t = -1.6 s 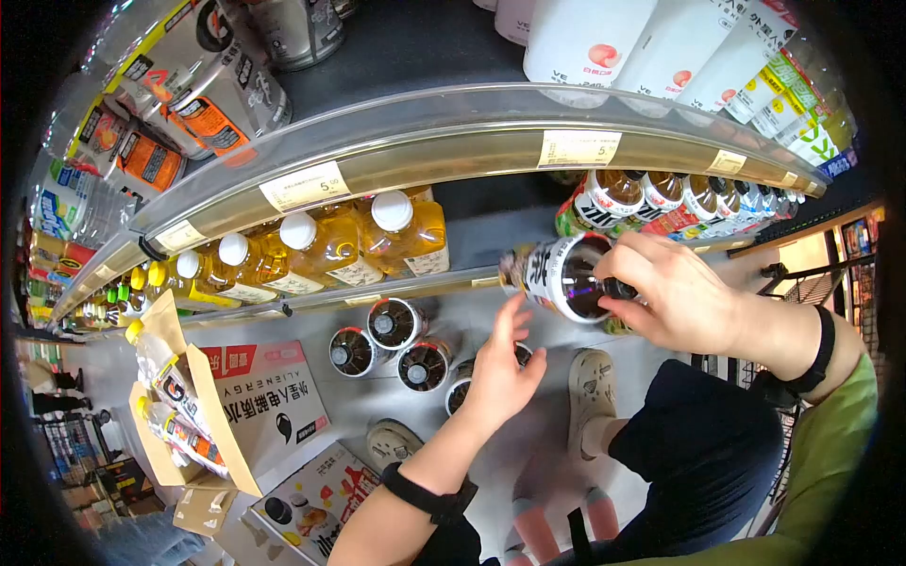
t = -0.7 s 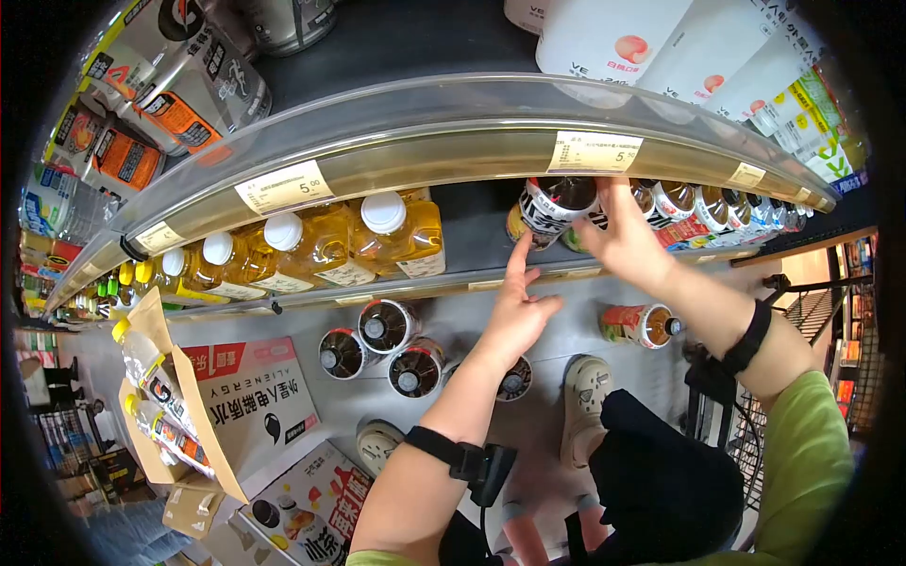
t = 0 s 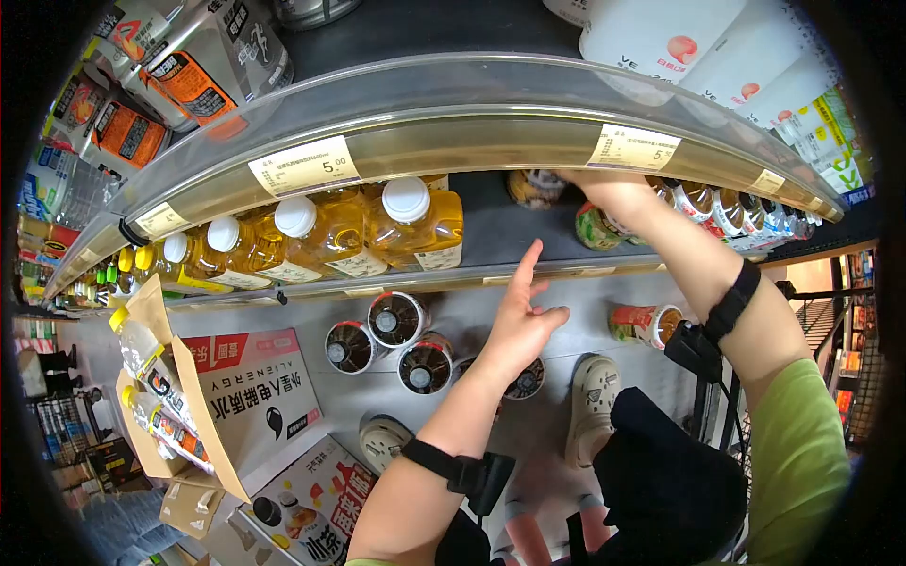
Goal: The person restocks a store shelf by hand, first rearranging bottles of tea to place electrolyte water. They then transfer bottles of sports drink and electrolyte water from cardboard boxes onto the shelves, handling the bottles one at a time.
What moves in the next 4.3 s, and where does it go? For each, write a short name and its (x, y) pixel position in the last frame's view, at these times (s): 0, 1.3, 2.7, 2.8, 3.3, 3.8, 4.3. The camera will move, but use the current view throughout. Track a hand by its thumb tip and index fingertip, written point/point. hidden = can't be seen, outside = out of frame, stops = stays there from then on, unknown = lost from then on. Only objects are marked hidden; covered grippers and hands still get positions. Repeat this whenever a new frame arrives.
dark iced tea bottle: (525, 378) (570, 280) (473, 189) (474, 188) (480, 193) stops
dark iced tea bottle: (463, 371) (463, 371) (477, 397) (478, 396) (531, 386) (558, 204) (535, 195)
left hand: (561, 317)/(537, 244) (487, 342)/(492, 305) (477, 451)/(485, 398) (473, 443)/(485, 400) (526, 411)/(528, 380) (547, 285)/(539, 219) (501, 297)/(495, 247)
right hand: (551, 156)/(557, 132) (633, 315)/(637, 278) (479, 183)/(475, 157) (481, 179)/(479, 150) (568, 392)/(533, 334) (548, 227)/(597, 169) (543, 175)/(551, 151)

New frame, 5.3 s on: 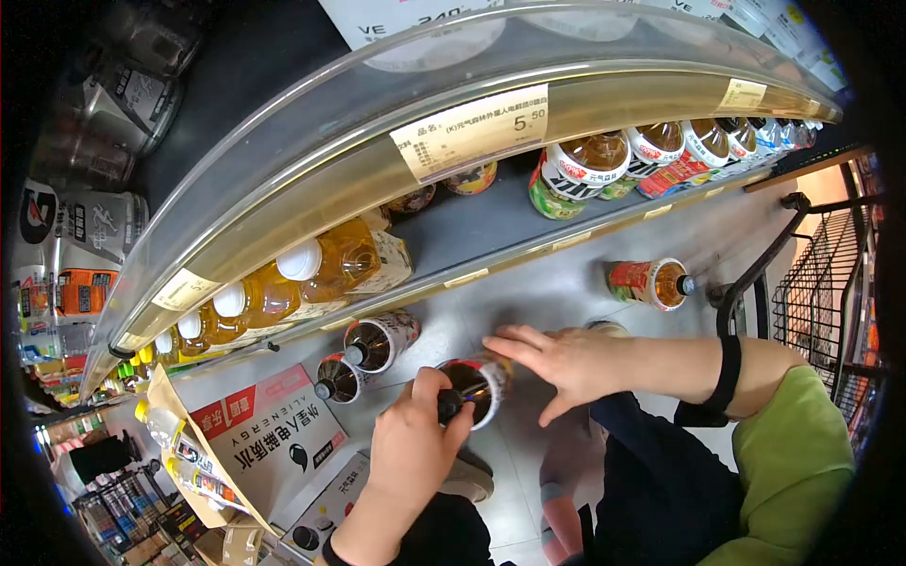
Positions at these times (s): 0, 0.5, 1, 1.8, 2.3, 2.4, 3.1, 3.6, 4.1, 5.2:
dark iced tea bottle: (470, 391) (438, 259) (415, 223) (427, 228) (425, 228) (427, 219) stops
dark iced tea bottle: (379, 341) (379, 341) (379, 341) (379, 341) (379, 341) (382, 341) (401, 344) (528, 313) (519, 196) (513, 196)
left hand: (466, 412)/(440, 390) (454, 302)/(434, 262) (393, 245)/(342, 200) (416, 161)/(398, 148) (398, 194)/(385, 168) (380, 276)/(374, 239) (406, 371)/(389, 347) (548, 384)/(574, 341) (504, 202)/(523, 154) (487, 188)/(518, 134)
right hand: (540, 404)/(497, 343) (471, 279)/(452, 207) (441, 263)/(443, 183) (457, 152)/(462, 122) (462, 158)/(457, 126) (483, 164)/(472, 143) (580, 380)/(559, 348) (570, 356)/(557, 248) (550, 273)/(566, 201) (578, 204)/(590, 169)

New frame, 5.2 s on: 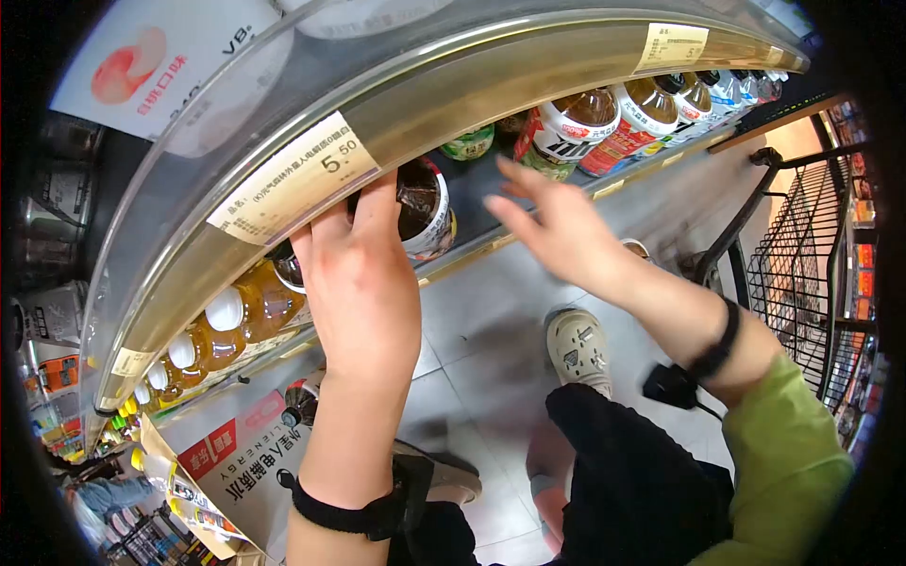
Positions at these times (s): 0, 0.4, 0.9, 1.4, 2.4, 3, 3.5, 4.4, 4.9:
dark iced tea bottle: (289, 269) (289, 269) (289, 269) (289, 269) (289, 269) (289, 269) (289, 269) (335, 255) (330, 254)
dark iced tea bottle: (420, 209) (403, 212) stops
dark iced tea bottle: (303, 400) (303, 400) (303, 400) (303, 400) (303, 400) (303, 400) (319, 391) (339, 375) (339, 375)
red-label iced tea bottle: (633, 250) (611, 264) (579, 215) (536, 135) (587, 128) (580, 133) stops
green-label iced tea bottle: (566, 133) (566, 133) (566, 133) (495, 167) (505, 160) stops
left hand: (367, 218)/(388, 151) (467, 325)/(502, 283) (550, 330)/(495, 240) (531, 274)/(485, 198) (563, 250)/(463, 189) (351, 420)/(331, 399) (314, 415)/(289, 397) (315, 258)/(288, 257) outside
right hand: (495, 205)/(509, 162) (624, 285)/(635, 249) (619, 268)/(640, 215) (494, 113)/(497, 86) (566, 156)/(604, 142) (501, 281)/(503, 215) (397, 251)/(401, 141) (386, 207)/(410, 154) (386, 427)/(368, 400)

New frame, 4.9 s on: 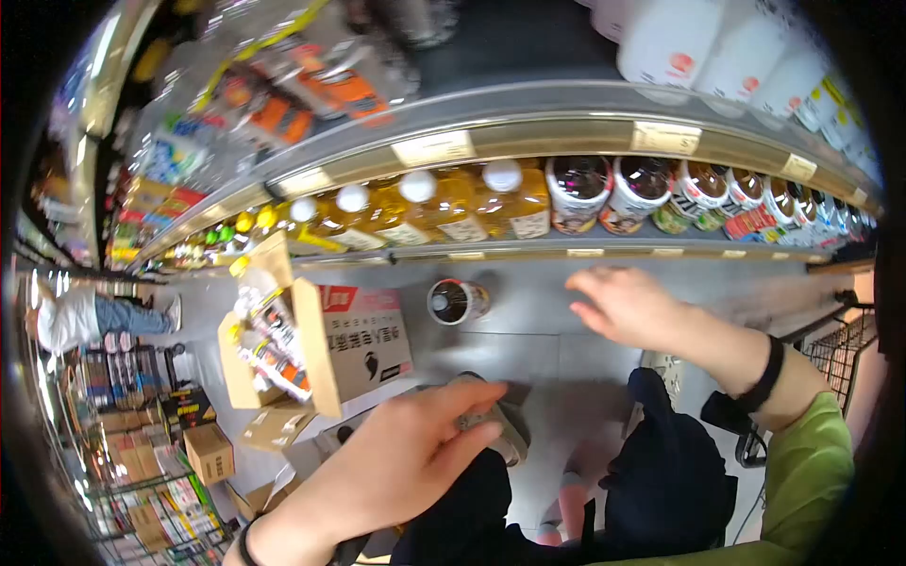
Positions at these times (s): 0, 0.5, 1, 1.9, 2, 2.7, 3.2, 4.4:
dark iced tea bottle: (457, 300) (473, 285) (453, 332) (352, 559) (361, 533) outside stops
iced tea cardboard box: (504, 372) (504, 372) (366, 485) (368, 544) (364, 544) (350, 549) (363, 551) outside
left hand: (492, 438)/(491, 392) outside (388, 551)/(366, 541) outside outside outside outside outside
right hand: (584, 311)/(581, 287) (452, 320)/(434, 293) (434, 347)/(419, 326) outside outside/(321, 560) outside/(343, 558) outside outside

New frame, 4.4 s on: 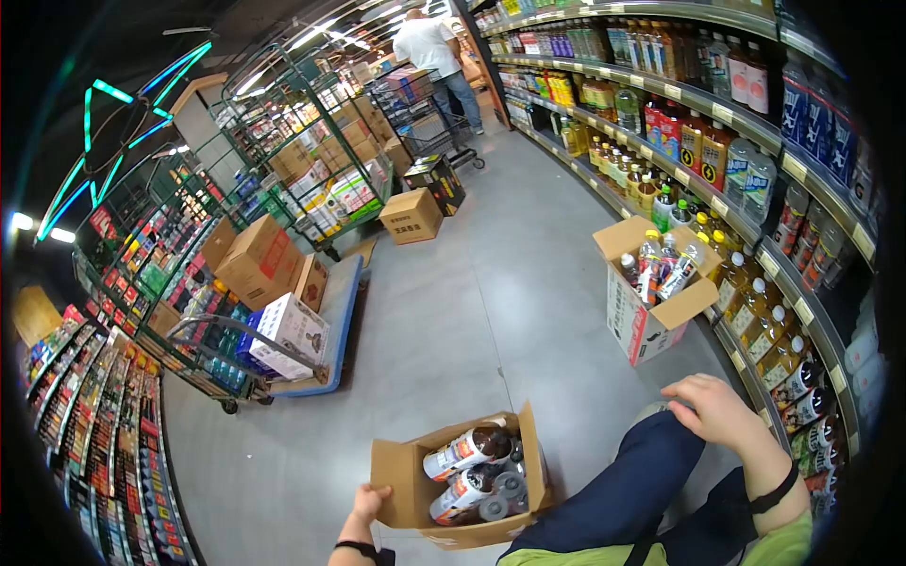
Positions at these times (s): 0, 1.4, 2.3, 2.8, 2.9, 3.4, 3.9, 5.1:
iced tea cardboard box: (460, 478) (437, 446) (441, 335) (441, 335) (441, 335) (441, 335) (441, 335) hidden
cardboard box of sports drinks: (654, 287) (654, 287) (654, 283) (663, 298) (665, 307) (677, 331) (661, 337) (677, 327)
left hand: (389, 486)/(391, 482) (465, 493)/(472, 492) (471, 384)/(480, 389) (568, 332)/(567, 328) (587, 322)/(587, 316) (699, 307)/(699, 298) (663, 391)/(651, 374) (803, 244)/(783, 200)
right hand: (674, 409)/(671, 396) (658, 399)/(654, 388) (684, 310)/(685, 321) (682, 328)/(680, 329) (690, 343)/(688, 343) (736, 370)/(739, 372) (785, 421)/(784, 416) (836, 261)/(851, 263)

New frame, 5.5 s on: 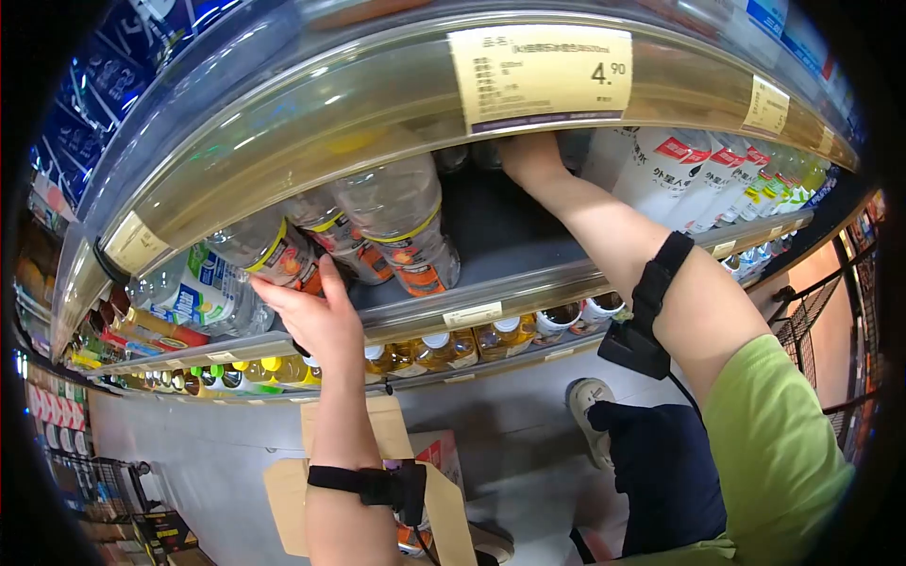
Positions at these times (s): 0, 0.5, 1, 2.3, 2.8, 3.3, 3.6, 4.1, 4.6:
orange-label Gatorade bottle: (403, 226) (403, 226) (503, 173) hidden hidden hidden hidden hidden hidden
orange-label Gatorade bottle: (344, 238) (344, 238) (344, 238) (527, 175) (509, 153) (510, 154) hidden hidden hidden
orange-label Gatorade bottle: hidden hidden (383, 196) (383, 196) (383, 196) (378, 196) (507, 185) (530, 167) (512, 155)
right hand: (483, 120)/(503, 84) (457, 238)/(457, 157) (487, 178)/(532, 140) (505, 175)/(553, 139) (491, 120)/(515, 91) (361, 192)/(396, 136) (476, 202)/(532, 169) (516, 169)/(567, 136) (493, 140)/(546, 112)

